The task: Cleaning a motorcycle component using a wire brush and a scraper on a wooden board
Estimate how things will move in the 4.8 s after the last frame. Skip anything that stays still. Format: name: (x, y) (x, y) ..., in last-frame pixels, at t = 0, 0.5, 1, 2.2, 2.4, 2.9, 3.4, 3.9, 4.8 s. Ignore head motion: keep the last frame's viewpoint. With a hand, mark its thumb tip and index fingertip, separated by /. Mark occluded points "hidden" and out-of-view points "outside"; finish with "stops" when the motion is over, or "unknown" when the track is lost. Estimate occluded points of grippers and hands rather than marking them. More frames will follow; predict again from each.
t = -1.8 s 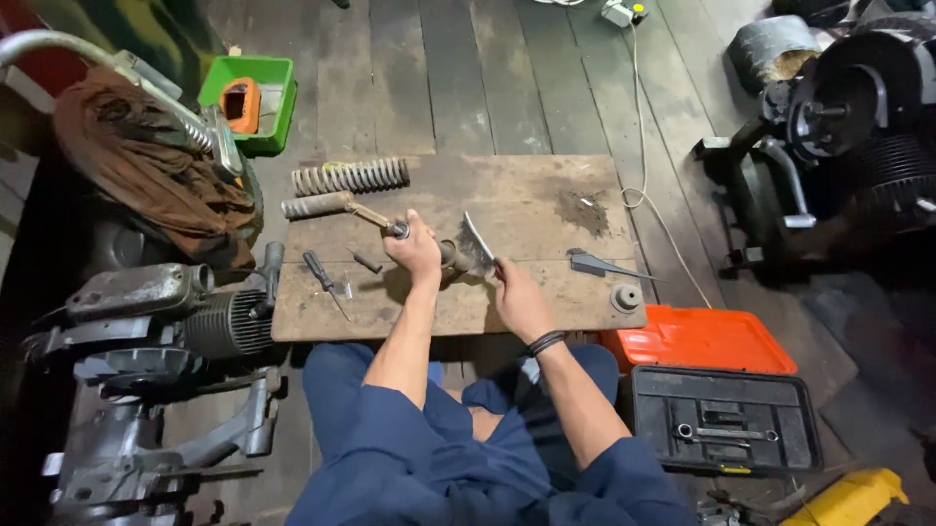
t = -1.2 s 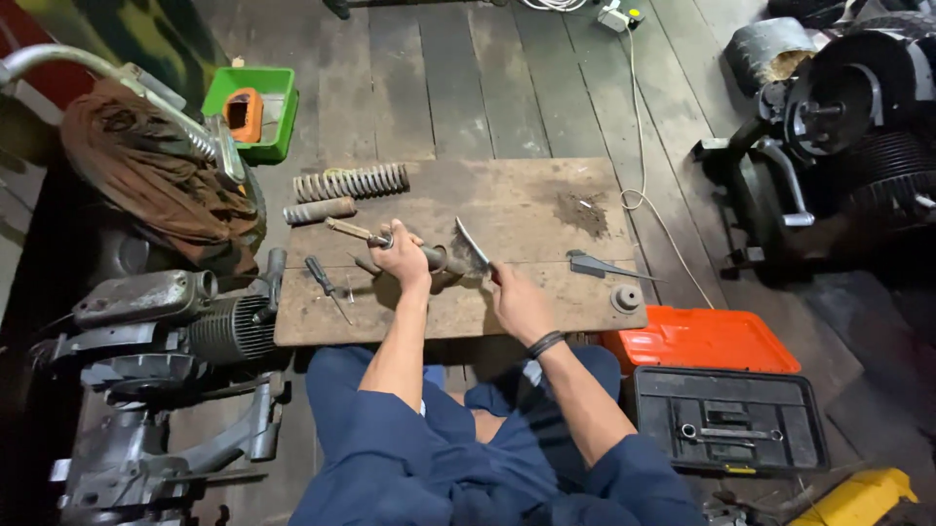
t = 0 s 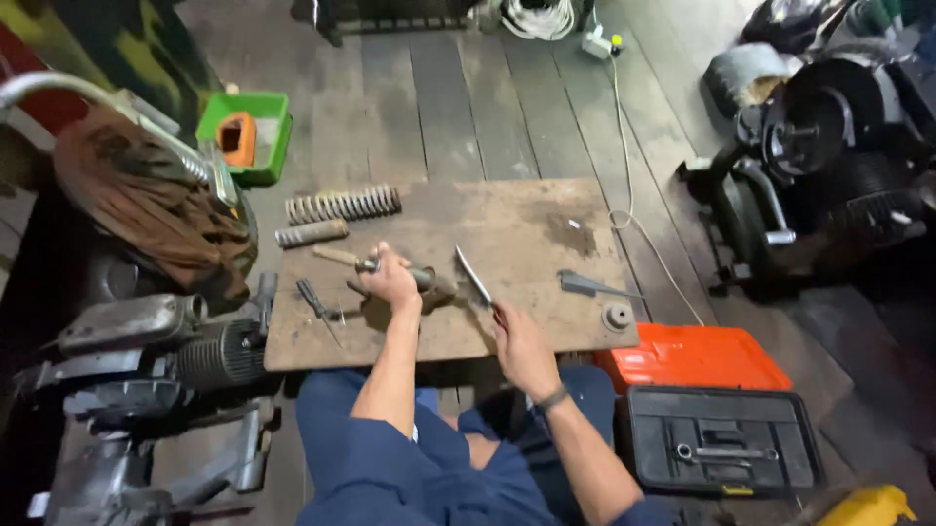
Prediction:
wire brush with red handle: (478, 285) (481, 281) (489, 273) (486, 282) (482, 294) (484, 300) (490, 304) (489, 295) (469, 270)
right hand: (500, 328)/(494, 301) (503, 322)/(496, 295) (500, 304)/(498, 284) (500, 324)/(498, 297) (494, 335)/(494, 309) (505, 347)/(501, 318) (513, 351)/(509, 321) (512, 338)/(504, 311) (487, 304)/(486, 280)

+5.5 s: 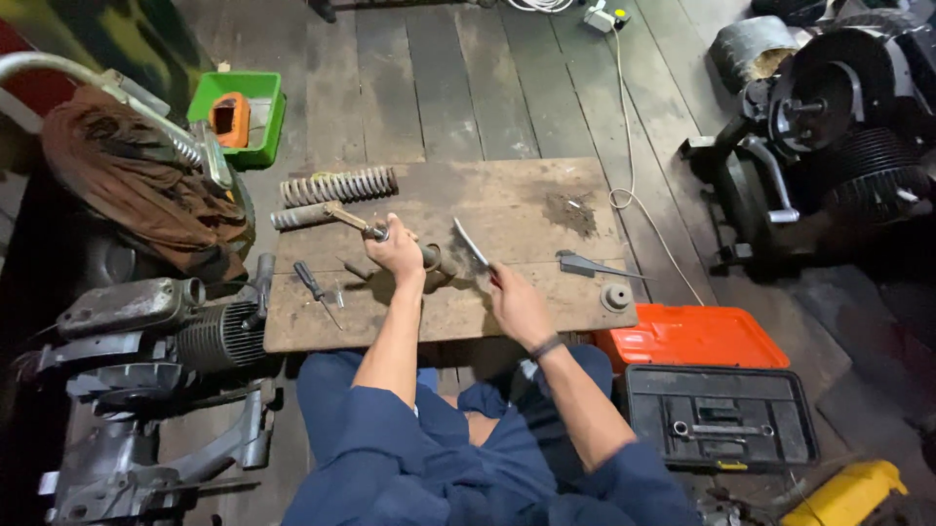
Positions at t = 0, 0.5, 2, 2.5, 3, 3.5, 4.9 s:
wire brush with red handle: (477, 253) (468, 248) (475, 266) (481, 275) (496, 289) (494, 277) (474, 258)
left hand: (391, 215)/(386, 225) (390, 217)/(382, 221) (386, 221)/(383, 230) (391, 227)/(383, 232) (385, 227)/(382, 233) (387, 223)/(385, 232) (400, 223)/(402, 235)
right hand: (494, 290)/(491, 265) (488, 284)/(484, 260) (492, 306)/(488, 279) (499, 316)/(494, 290) (516, 329)/(515, 304) (514, 321)/(511, 295) (487, 293)/(486, 280)

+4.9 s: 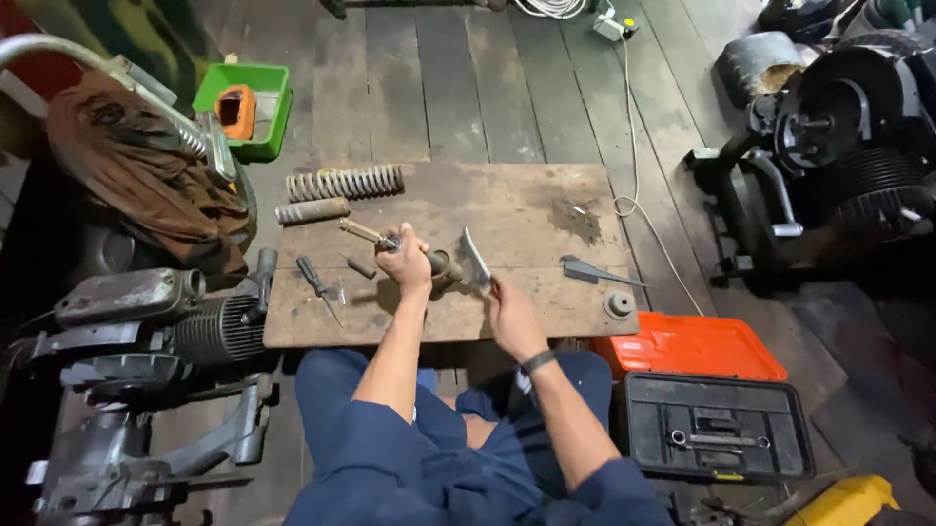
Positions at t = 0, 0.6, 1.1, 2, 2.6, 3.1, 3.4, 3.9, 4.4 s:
wire brush with red handle: (480, 263) (475, 265) (485, 280) (496, 277) (497, 280) (499, 276) (481, 265) (483, 270) (494, 282)
right hand: (492, 298)/(491, 285) (490, 302)/(490, 278) (504, 322)/(498, 296) (515, 317)/(512, 292) (518, 322)/(516, 297) (518, 318)/(514, 290) (496, 302)/(491, 279) (499, 309)/(498, 282) (508, 322)/(504, 293)

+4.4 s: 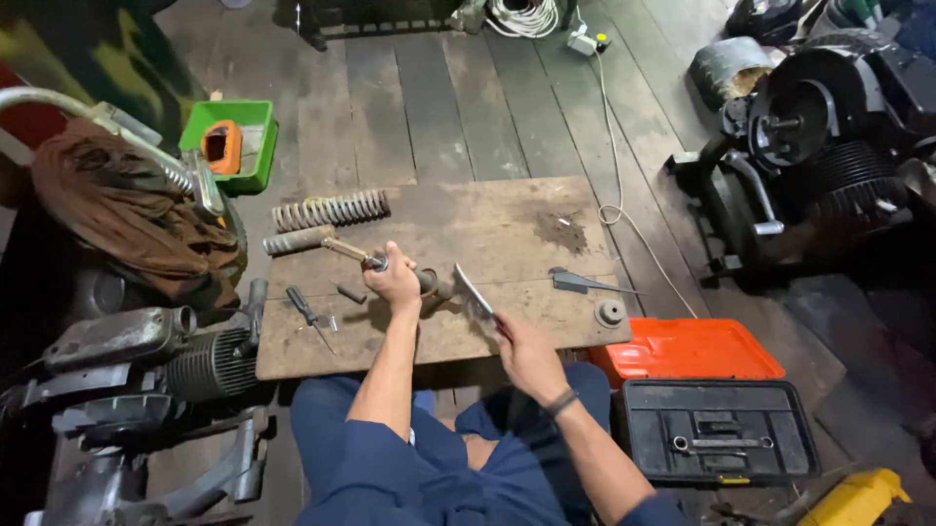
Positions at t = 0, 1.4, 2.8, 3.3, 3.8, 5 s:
wire brush with red handle: (480, 300) (462, 279) (486, 298) (486, 298) (482, 289) (481, 286)
right hand: (496, 338)/(491, 310) (481, 315)/(477, 290) (507, 343)/(504, 317) (507, 339)/(503, 315) (500, 326)/(496, 301) (505, 328)/(499, 301)

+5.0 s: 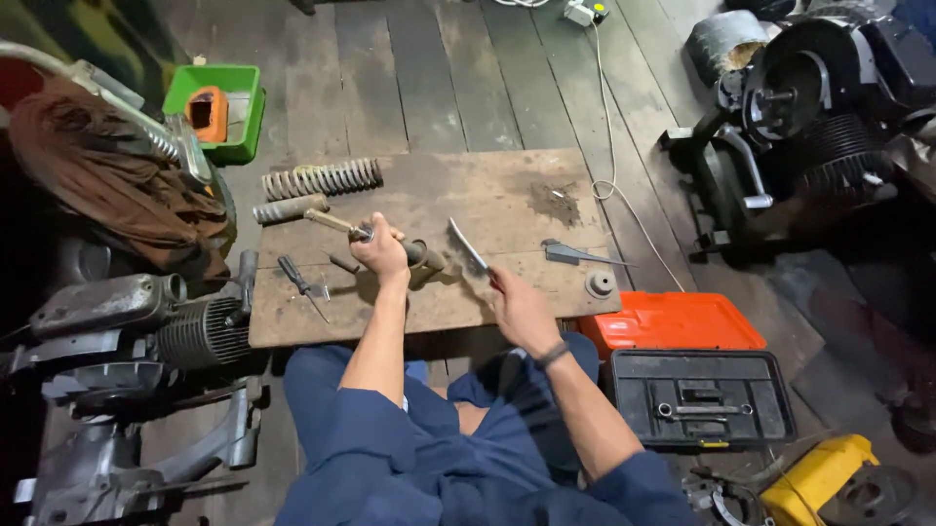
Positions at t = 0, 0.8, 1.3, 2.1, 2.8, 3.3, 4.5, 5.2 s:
wire brush with red handle: (474, 254) (464, 262) (468, 267) (468, 255) (484, 254) (477, 247) (475, 255) (474, 278)
left hand: (377, 216)/(380, 228) (382, 220)/(391, 237) (386, 219)/(389, 231) (393, 220)/(396, 235) (380, 222)/(392, 237) (372, 217)/(379, 233) (369, 224)/(372, 235) (357, 225)/(380, 246)
right hand: (497, 295)/(491, 269) (482, 297)/(480, 277) (491, 306)/(481, 280) (489, 289)/(483, 269) (497, 293)/(497, 268) (484, 280)/(488, 257) (491, 294)/(489, 267) (492, 321)/(490, 292)

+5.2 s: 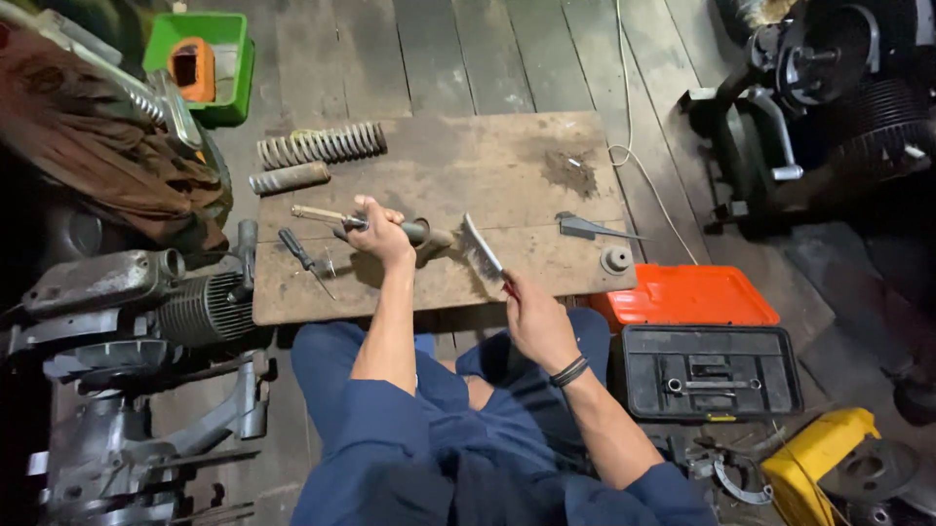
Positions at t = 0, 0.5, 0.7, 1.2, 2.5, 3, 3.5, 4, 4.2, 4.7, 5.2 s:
wire brush with red handle: (488, 256) (523, 221) (524, 236) (515, 248) (474, 250) (501, 233) (467, 244) (460, 242) (476, 258) (475, 267) (470, 260)
rusty shock absorber body: (376, 226) (385, 222) (380, 227) (383, 228) (395, 223) (400, 241) stops
left hand: (363, 198)/(388, 222) (383, 196)/(365, 204) (384, 201)/(343, 218) (381, 203)/(369, 213) (398, 194)/(406, 215) (405, 214)/(400, 226) (404, 210)/(408, 225) (405, 213)/(403, 224) (411, 209)/(408, 219) (408, 207)/(407, 218) (403, 212)/(407, 226)
right hand: (508, 301)/(505, 271) (532, 266)/(535, 241) (531, 276)/(535, 250) (527, 288)/(529, 261) (492, 295)/(489, 266) (510, 274)/(521, 244) (479, 276)/(476, 259) (471, 277)/(472, 257) (488, 294)/(489, 275) (489, 302)/(488, 276) (482, 296)/(483, 270)

